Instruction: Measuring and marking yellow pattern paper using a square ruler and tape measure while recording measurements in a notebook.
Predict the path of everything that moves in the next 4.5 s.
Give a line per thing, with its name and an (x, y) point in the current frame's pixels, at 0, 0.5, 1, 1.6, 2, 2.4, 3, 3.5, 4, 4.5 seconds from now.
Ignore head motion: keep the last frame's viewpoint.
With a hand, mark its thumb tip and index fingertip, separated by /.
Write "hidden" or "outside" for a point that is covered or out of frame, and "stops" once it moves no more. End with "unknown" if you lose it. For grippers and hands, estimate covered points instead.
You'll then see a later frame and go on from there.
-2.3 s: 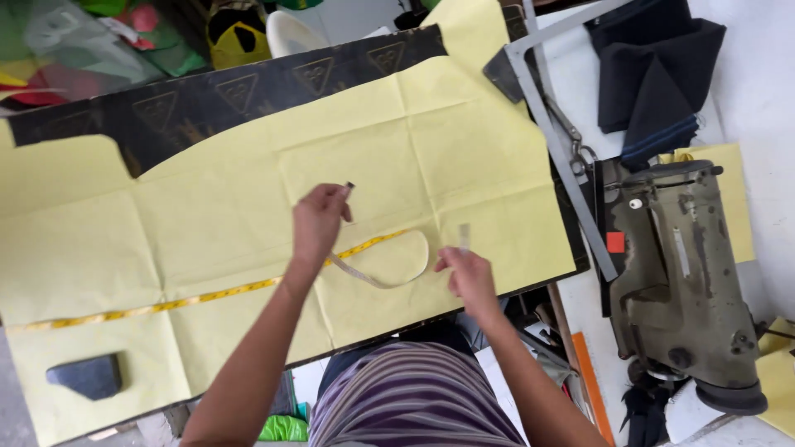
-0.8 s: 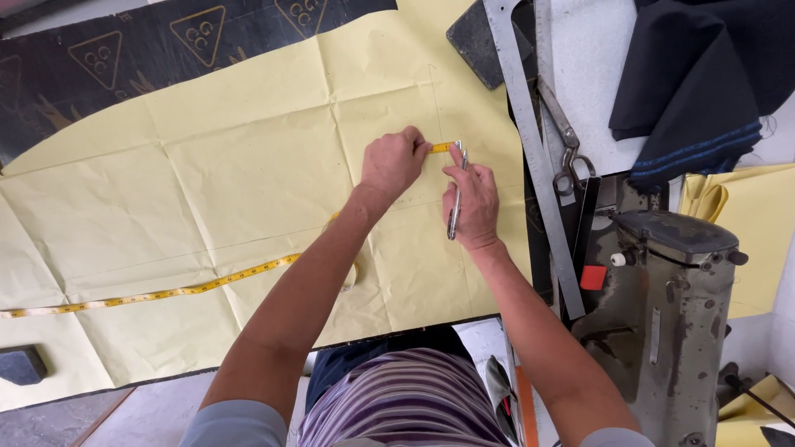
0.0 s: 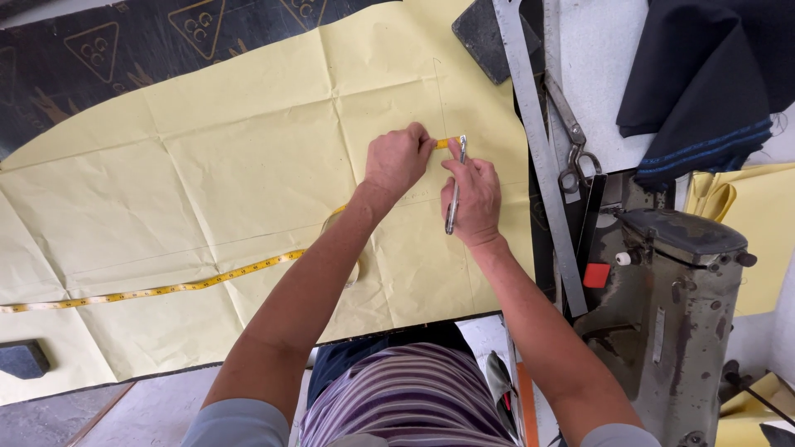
yellow tape measure: (296, 255) (284, 248) (266, 252) (272, 247) (270, 247) (269, 246) (268, 248) (159, 257) (87, 222) (108, 212)
silver pen: (453, 205) (449, 204) (453, 199) (372, 174) (370, 180) (370, 181) (328, 226) (326, 228) (317, 226) (191, 217)
left hand: (430, 146)/(420, 149) (301, 174)/(294, 171) (292, 176)/(280, 175) (291, 175)/(279, 177) (289, 174)/(278, 177) (289, 174)/(278, 177) (294, 172)/(282, 173) (147, 208)/(146, 203) (87, 221)/(83, 228) (97, 221)/(97, 220)
right hand: (451, 178)/(442, 167) (453, 180)/(445, 169) (451, 176)/(444, 166) (335, 170)/(331, 166) (336, 172)/(332, 173) (335, 173)/(332, 174) (304, 195)/(299, 180) (300, 199)/(297, 183) (298, 200)/(292, 183) (162, 210)/(156, 204)

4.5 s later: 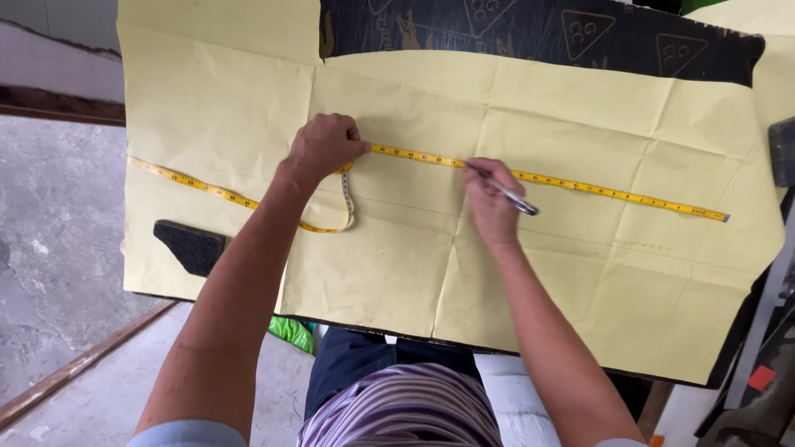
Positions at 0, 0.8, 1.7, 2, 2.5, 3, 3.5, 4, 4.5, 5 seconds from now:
yellow tape measure: (375, 148) (376, 149) (375, 150) (362, 146) (323, 144) (309, 143) (315, 138) (308, 137) (289, 135) (286, 133)
silver pen: (504, 190) (484, 188) (429, 218) (427, 218) (438, 219) (424, 214) (253, 148) (247, 146) (225, 147) (222, 145)
left hand: (364, 151)/(356, 150) (367, 151)/(357, 150) (365, 149)/(351, 147) (348, 147)/(337, 145) (195, 125)/(193, 123) (192, 120)/(185, 122) (198, 115)/(189, 121) (199, 112)/(189, 119) (197, 113)/(189, 119) (183, 108)/(175, 112)
right hand: (471, 172)/(471, 164) (453, 169)/(450, 168) (421, 177)/(421, 164) (419, 180)/(420, 166) (423, 182)/(427, 170) (415, 179)/(416, 164) (225, 131)/(220, 124) (220, 128)/(214, 123) (201, 120)/(202, 114) (195, 119)/(192, 112)

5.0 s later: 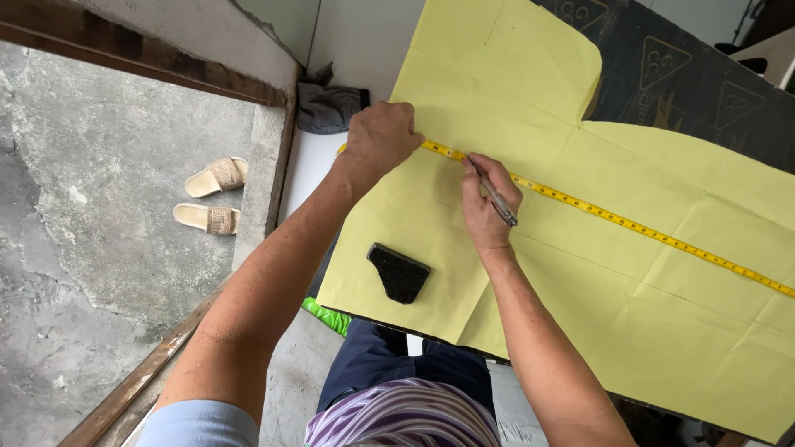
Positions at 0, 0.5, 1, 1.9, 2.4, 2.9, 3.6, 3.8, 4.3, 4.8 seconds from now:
yellow tape measure: (559, 196) (553, 194) (576, 206) (635, 230) (666, 297) (658, 330) (686, 342) (693, 345) (702, 351) (697, 353)
silver pen: (493, 195) (477, 178) (506, 205) outside outside (788, 372) (776, 396) (765, 396) stops
left hand: (416, 134)/(406, 136) (414, 134)/(406, 136) (417, 136)/(403, 135) (671, 250)/(684, 243) (682, 299)/(678, 289) (668, 336)/(658, 330) (669, 338)/(657, 333) stops
right hand: (468, 164)/(465, 155) (446, 156)/(440, 152) (456, 214)/(449, 224) outside outside (779, 379)/(787, 380) (789, 397)/outside (778, 397)/outside stops

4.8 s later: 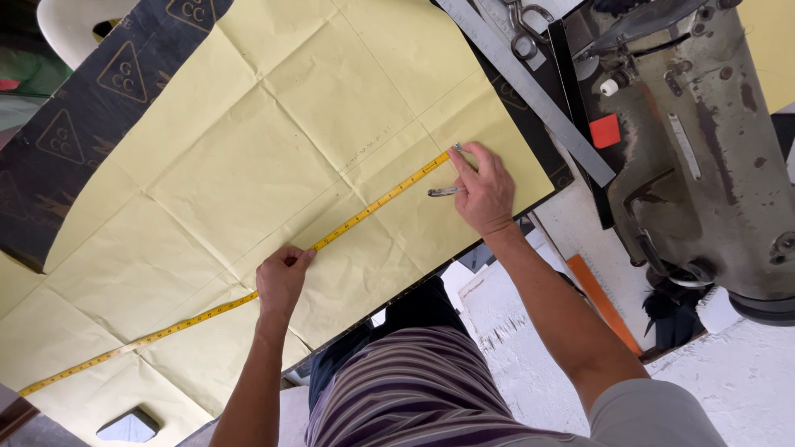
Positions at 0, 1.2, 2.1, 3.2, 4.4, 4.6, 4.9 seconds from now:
yellow tape measure: (242, 300) (230, 304) (229, 305) (224, 320) (228, 314) (232, 310) (233, 309)
silver pen: (445, 191) (392, 217) (387, 219) (351, 285) (265, 311) stops
left hand: (315, 254)/(306, 261) (317, 247)/(312, 249) (316, 248)/(311, 252) (213, 329)/(216, 326) (213, 328)/(217, 325) stops
right hand: (464, 173)/(448, 150) (359, 223)/(355, 221) (354, 230)/(355, 233) (321, 265)/(316, 252) (244, 312)/(237, 315) stops

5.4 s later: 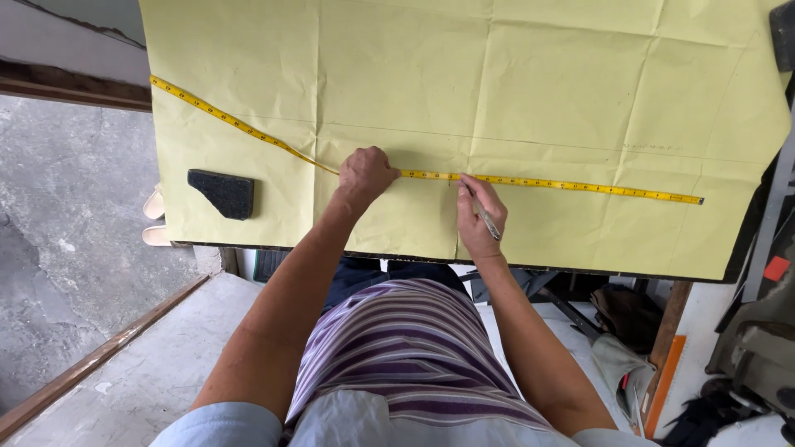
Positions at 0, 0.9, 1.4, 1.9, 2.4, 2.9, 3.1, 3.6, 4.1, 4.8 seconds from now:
yellow tape measure: (414, 174) (365, 171) (359, 170) (345, 167) (349, 166) (349, 166) (351, 166) (352, 167) (328, 164) (345, 166)
silver pen: (483, 212) (428, 217) (432, 212) (387, 180) (256, 159) (256, 161) (257, 162) (254, 168) (243, 175) (229, 159)
left hand: (395, 174)/(388, 175) (236, 163)/(230, 164) (226, 163)/(220, 164) (231, 162)/(224, 160) (230, 162)/(224, 161) (229, 162)/(225, 162) (229, 162)/(225, 162) (230, 162)/(224, 162) (214, 161)/(210, 161) (213, 160)/(209, 161)
right hand: (462, 187)/(459, 174) (417, 187)/(421, 175) (421, 186)/(424, 175) (363, 157)/(364, 144) (228, 153)/(222, 149) (228, 154)/(223, 153) (227, 153)/(223, 152) (225, 155)/(220, 152) (219, 156)/(215, 150) (202, 150)/(197, 148)

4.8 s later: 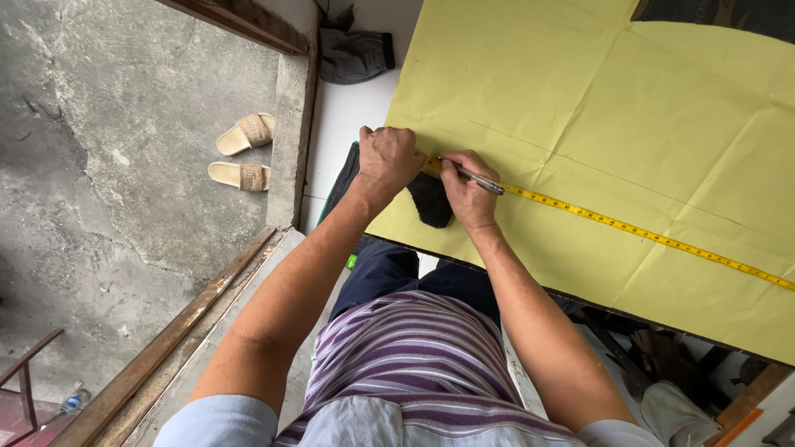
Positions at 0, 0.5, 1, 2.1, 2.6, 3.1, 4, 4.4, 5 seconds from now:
yellow tape measure: (571, 209) (575, 208) (612, 219) (702, 330) (697, 305) (640, 233) (646, 230) (642, 234) (641, 234)
silver pen: (475, 178) (474, 176) (536, 204) (712, 399) (704, 325) (643, 279) (635, 273) (628, 279) (618, 277)
left hand: (417, 156)/(405, 154) (416, 156)/(406, 154) (495, 214)/(483, 212) (711, 268)/(717, 265) (736, 281)/(729, 278) (661, 166)/(658, 162) (662, 216)/(680, 182) (657, 220)/(678, 178) (654, 222)/(681, 178)
right hand: (444, 158)/(441, 156) (443, 158)/(440, 156) (511, 209)/(491, 194) (693, 404)/(690, 427) (686, 323)/(666, 315) (629, 279)/(622, 282) (622, 279)/(607, 279) (613, 285)/(603, 285) (609, 285)/(598, 288)

